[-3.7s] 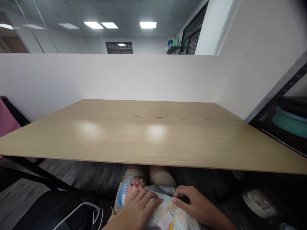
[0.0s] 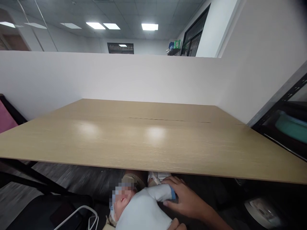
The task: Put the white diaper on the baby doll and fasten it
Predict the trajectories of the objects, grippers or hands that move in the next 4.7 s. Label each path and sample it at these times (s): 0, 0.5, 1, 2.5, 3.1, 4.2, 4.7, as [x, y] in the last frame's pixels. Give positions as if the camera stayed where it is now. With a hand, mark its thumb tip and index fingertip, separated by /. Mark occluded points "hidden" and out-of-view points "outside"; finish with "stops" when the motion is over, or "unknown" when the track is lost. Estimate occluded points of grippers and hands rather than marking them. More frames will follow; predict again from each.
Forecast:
baby doll in white outfit: [146, 214] [133, 217] [163, 204] [164, 159] [159, 134] [157, 122] [156, 121]
right hand: [167, 202]/[162, 185] [146, 201]/[139, 192] [183, 181]/[179, 166] [183, 149]/[187, 149] [173, 126]/[174, 126] [172, 119]/[175, 115] [175, 119]/[178, 117]

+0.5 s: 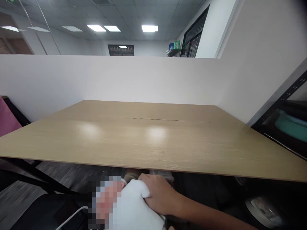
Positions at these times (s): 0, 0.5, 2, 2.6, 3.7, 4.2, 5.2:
baby doll in white outfit: [134, 214] [163, 200] [165, 158] [160, 134] [157, 122] stops
right hand: [147, 197]/[141, 190] [182, 177]/[178, 163] [183, 148]/[187, 149] [173, 126]/[175, 126] [172, 119]/[175, 115] [176, 119]/[178, 117] [180, 118]/[180, 119]

